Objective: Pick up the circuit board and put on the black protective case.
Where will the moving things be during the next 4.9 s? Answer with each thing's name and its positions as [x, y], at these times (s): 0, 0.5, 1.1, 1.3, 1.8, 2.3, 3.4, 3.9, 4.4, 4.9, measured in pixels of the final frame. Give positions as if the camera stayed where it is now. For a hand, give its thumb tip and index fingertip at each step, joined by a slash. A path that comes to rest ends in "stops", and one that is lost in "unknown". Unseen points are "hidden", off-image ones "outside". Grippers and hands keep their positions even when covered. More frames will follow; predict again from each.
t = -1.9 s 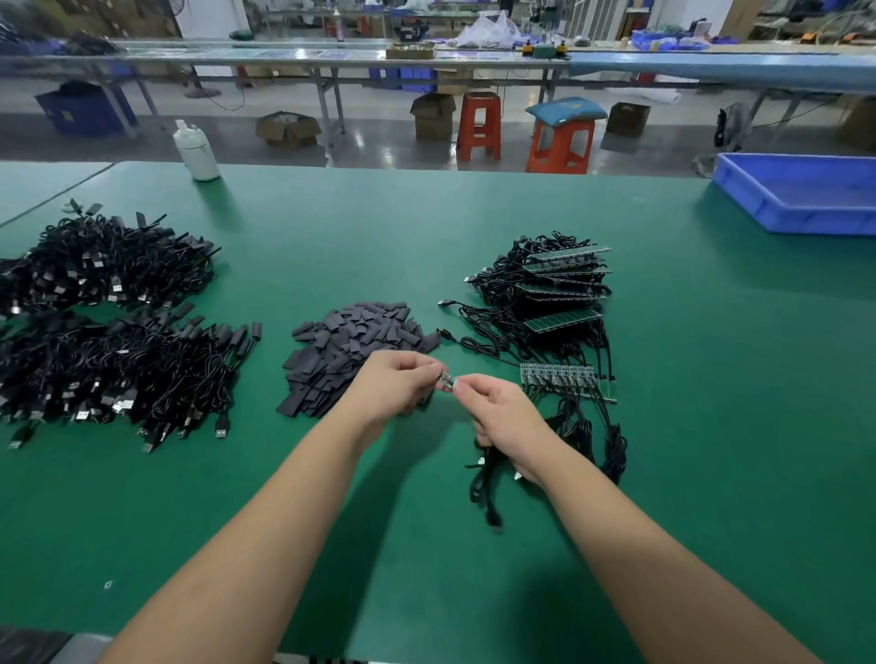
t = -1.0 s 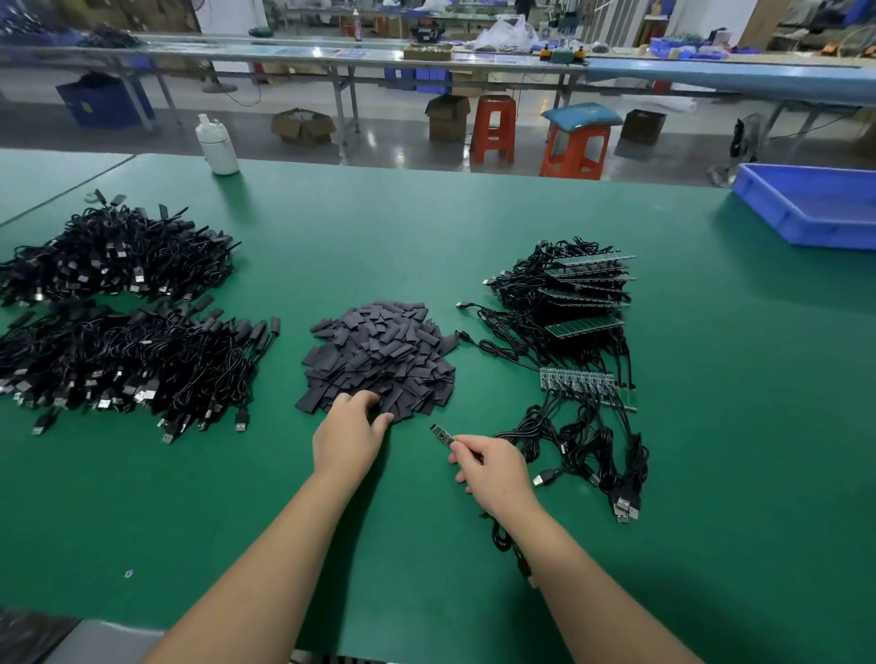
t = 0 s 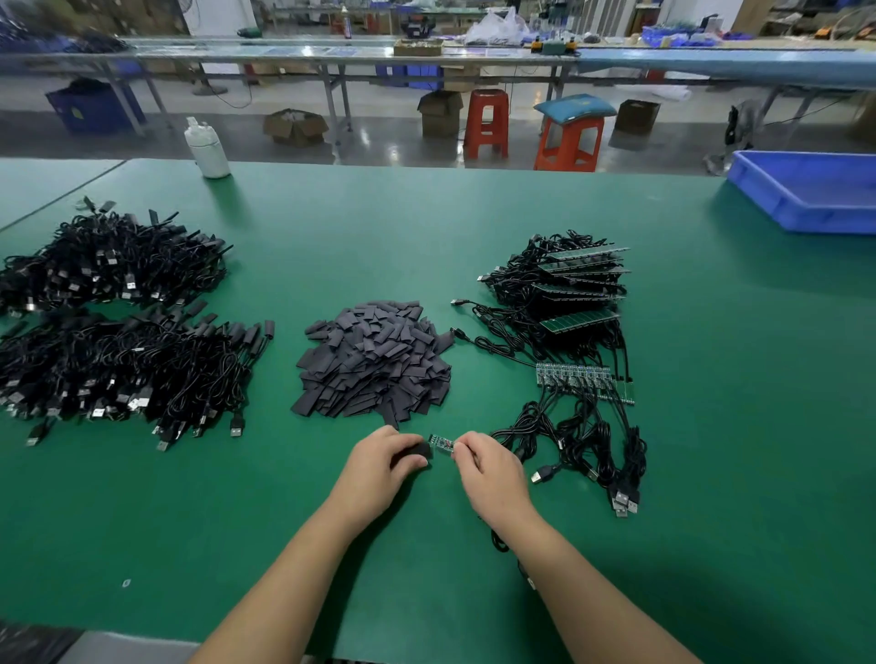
small circuit board with black USB cable: [442, 444] [437, 451] [438, 451] [439, 453] [435, 458] [434, 459] [444, 463] [445, 454] [436, 429] [239, 369]
black protective sleeve: [415, 450] [415, 447] [419, 447] [418, 450] [416, 456] [416, 456] [439, 461] [444, 453] [458, 349] [363, 343]
circuit board strip with bunch of black cables: [574, 376] [574, 376] [574, 376] [574, 376] [574, 376] [574, 376] [574, 376] [574, 376] [574, 376] [547, 374]
left hand: [424, 455]/[425, 438] [410, 447]/[417, 439] [411, 452]/[418, 438] [414, 455]/[420, 439] [417, 456]/[420, 442] [416, 457]/[420, 444] [439, 463]/[446, 447] [421, 461]/[439, 437] [448, 452]/[452, 461] [246, 389]/[227, 368]
right hand: [459, 444]/[456, 463] [454, 450]/[452, 467] [455, 451]/[452, 469] [454, 451]/[451, 470] [452, 454]/[448, 472] [451, 455]/[449, 473] [452, 459]/[442, 479] [448, 449]/[439, 458] [449, 369]/[437, 361] [549, 383]/[551, 363]

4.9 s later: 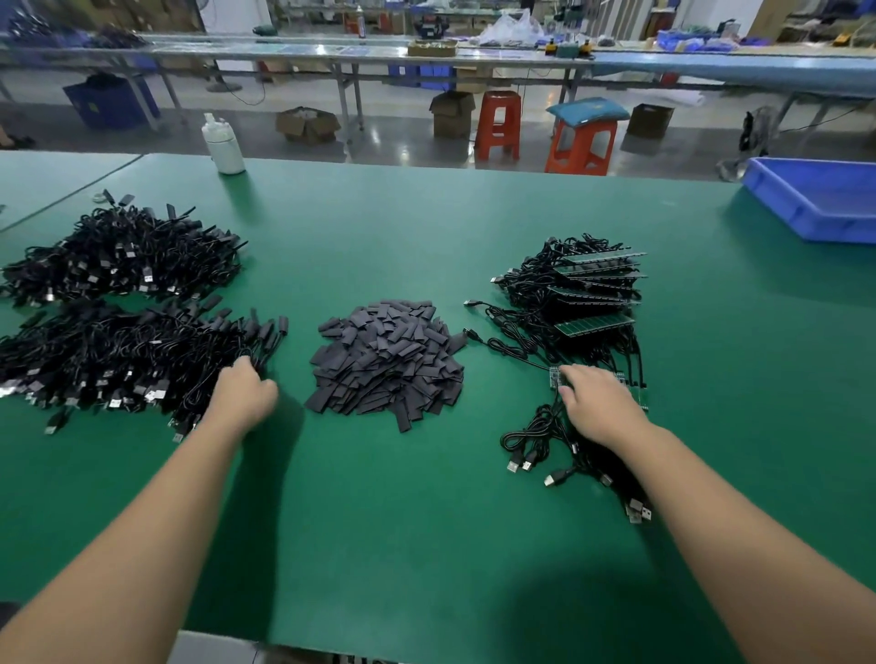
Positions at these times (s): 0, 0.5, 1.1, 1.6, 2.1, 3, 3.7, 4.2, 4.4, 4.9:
small circuit board with black USB cable: [255, 364] [283, 368] stops
black protective sleeve: [380, 341] [311, 335] [296, 327] stops
small circuit board with black USB cable: hidden hidden hidden [542, 375] [506, 363] [457, 432] [477, 440] [455, 445] [456, 452] [455, 455]
black protective sleeve: hidden hidden hidden hidden hidden hidden hidden [396, 441] [407, 446] [422, 459]
circuit board strip with bunch of black cables: [561, 378] [562, 375] [564, 377] [566, 382] [580, 384] [617, 397] stops
left hand: [261, 384]/[242, 363] [285, 383]/[267, 384] [449, 344]/[452, 332] [541, 381]/[542, 397] [509, 365]/[514, 379] [423, 398]/[428, 406] [382, 452]/[401, 436] [417, 447]/[407, 449] [429, 451]/[436, 447] [422, 461]/[412, 452]
right hand: [563, 386]/[565, 367] [562, 371]/[572, 352] [559, 364]/[560, 372] [554, 366]/[553, 376] [574, 354]/[574, 360] [466, 439]/[452, 452] [491, 443]/[482, 441] [469, 450]/[459, 444] [471, 455]/[460, 450] [472, 453]/[458, 454]

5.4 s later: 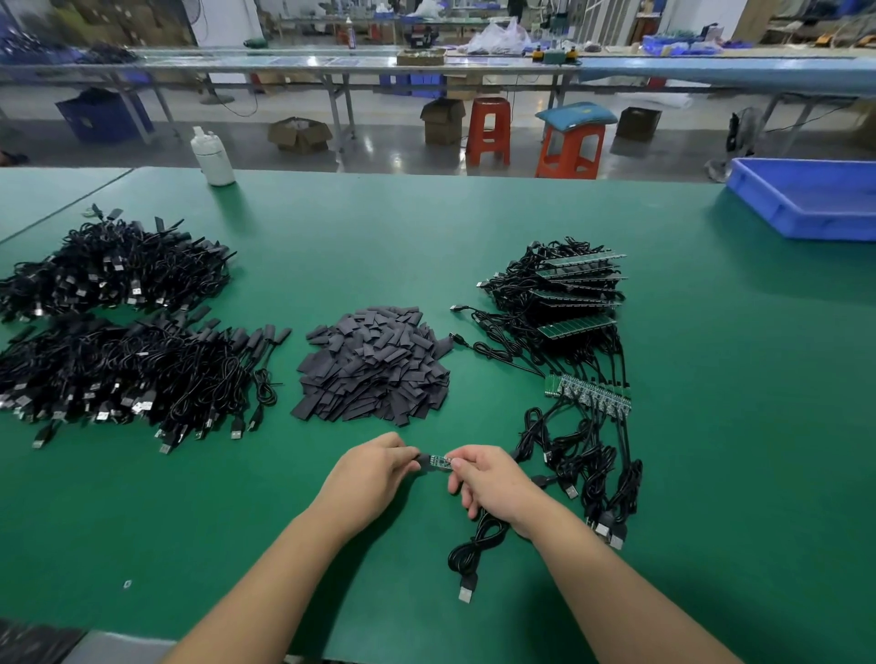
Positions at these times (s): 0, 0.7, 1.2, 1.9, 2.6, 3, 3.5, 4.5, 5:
small circuit board with black USB cable: [441, 463] [443, 458] [442, 460] [442, 468] [448, 470] [451, 472] [484, 548] [280, 362] [260, 364]
black protective sleeve: [423, 460] [427, 452] [425, 455] [433, 467] [444, 468] [448, 470] [385, 412] [274, 311] hidden
circuit board strip with bunch of black cables: [595, 397] [595, 397] [595, 397] [595, 397] [595, 397] [595, 397] [595, 397] [559, 391] [563, 389]
left hand: [419, 457]/[422, 453] [418, 450]/[427, 446] [422, 457]/[428, 446] [434, 466]/[441, 457] [435, 472]/[450, 461] [451, 473]/[451, 461] [442, 477]/[461, 412] [278, 374]/[271, 356] [266, 405]/[275, 399]
right hand: [455, 461]/[441, 467] [459, 457]/[445, 459] [458, 460]/[445, 462] [452, 464]/[440, 466] [458, 469]/[443, 480] [458, 471]/[439, 477] [460, 469]/[437, 466] [555, 389]/[558, 374] [570, 403]/[576, 383]

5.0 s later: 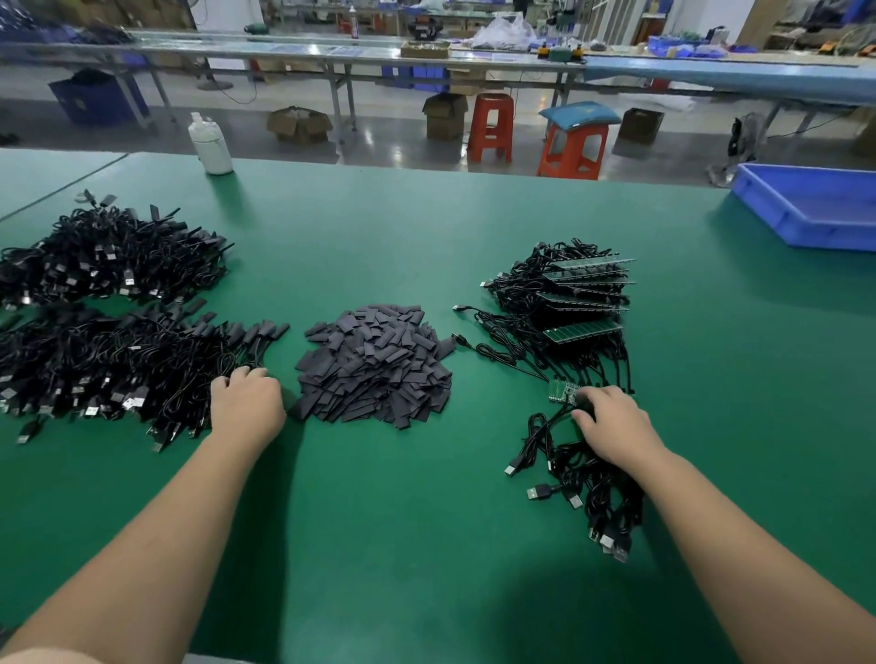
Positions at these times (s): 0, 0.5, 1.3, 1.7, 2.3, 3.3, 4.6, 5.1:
small circuit board with black USB cable: hidden hidden [526, 392] [526, 395] [496, 369] [441, 444] [443, 463] [438, 459]
black protective sleeve: hidden hidden hidden hidden hidden [302, 408] [428, 460] [418, 459]
circuit board strip with bunch of black cables: [569, 396] [579, 399] [547, 398] [547, 399] [566, 412] stops
left hand: [262, 404]/[272, 398] [419, 393]/[436, 383] [527, 402]/[508, 417] [528, 396]/[510, 419] [500, 378]/[494, 390] [306, 410]/[298, 405] [427, 464]/[428, 444] [417, 463]/[422, 450]
right hand: [575, 409]/[581, 389] [579, 422]/[595, 384] [539, 385]/[534, 388] [538, 381]/[537, 388] [530, 374]/[506, 388] [462, 452]/[452, 446] [453, 461]/[444, 459] [457, 459]/[446, 456]

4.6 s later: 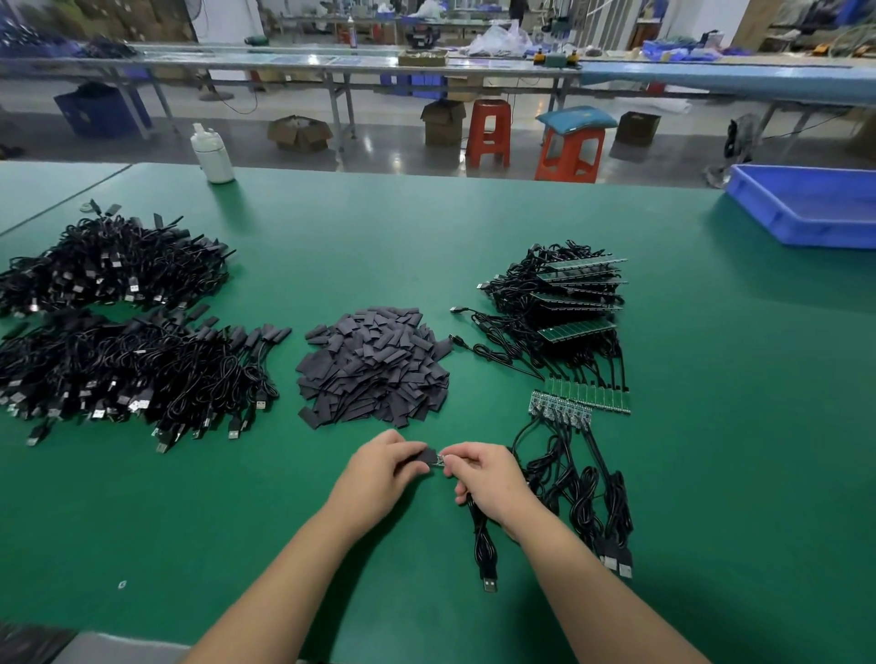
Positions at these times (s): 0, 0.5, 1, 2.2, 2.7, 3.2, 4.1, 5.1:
small circuit board with black USB cable: [441, 460] [435, 456] [435, 461] [434, 463] [435, 465] [439, 462] [473, 529] [466, 508]
black protective sleeve: [426, 457] [416, 456] [416, 459] [418, 462] [422, 463] [434, 462] [442, 465] [456, 423]
left hand: [425, 461]/[426, 442] [415, 460]/[420, 448] [416, 461]/[419, 444] [420, 463]/[423, 451] [425, 465]/[429, 451] [434, 464]/[440, 457] [432, 463]/[440, 457] [431, 438]/[425, 413]
right hand: [450, 458]/[442, 456] [455, 455]/[444, 453] [450, 458]/[440, 458] [449, 459]/[439, 459] [446, 461]/[437, 463] [451, 460]/[439, 455] [453, 464]/[442, 447] [457, 438]/[455, 431]

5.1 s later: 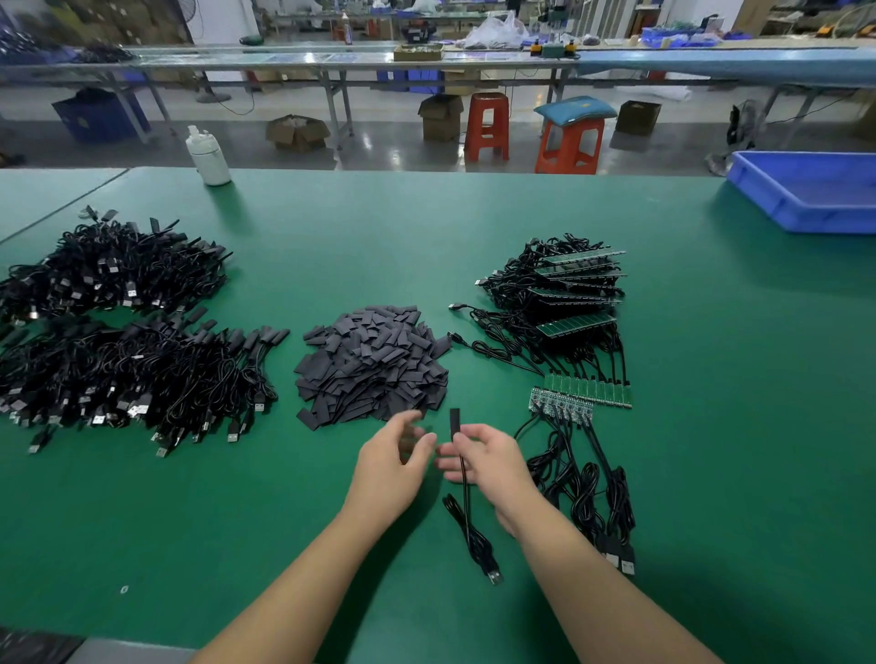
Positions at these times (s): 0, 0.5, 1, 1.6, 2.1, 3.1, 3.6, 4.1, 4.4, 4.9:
small circuit board with black USB cable: [467, 507] [350, 432] [252, 367] hidden hidden hidden hidden hidden hidden hidden
small circuit board with black USB cable: hidden hidden hidden [514, 391] [518, 373] [518, 350] [497, 342] [492, 358] stops
circuit board strip with bunch of black cables: [561, 405] [561, 405] [550, 402] [533, 394] [548, 379] [547, 353] [540, 357] [555, 348] [550, 347] [566, 329]
left hand: [430, 437]/[423, 412] [358, 394]/[363, 387] [238, 382]/[231, 363] [515, 400]/[518, 398] [516, 382]/[522, 393] [514, 349]/[516, 367] [499, 347]/[508, 362] [500, 367]/[503, 378] [499, 364]/[500, 379] [502, 363]/[507, 374]
right hand: [456, 437]/[454, 429] [491, 391]/[491, 386] [551, 404]/[559, 383] [523, 386]/[520, 392] [530, 370]/[521, 374] [542, 335]/[533, 337] [523, 343]/[509, 345] [542, 320]/[529, 327] [531, 320]/[523, 322] [561, 308]/[552, 311]

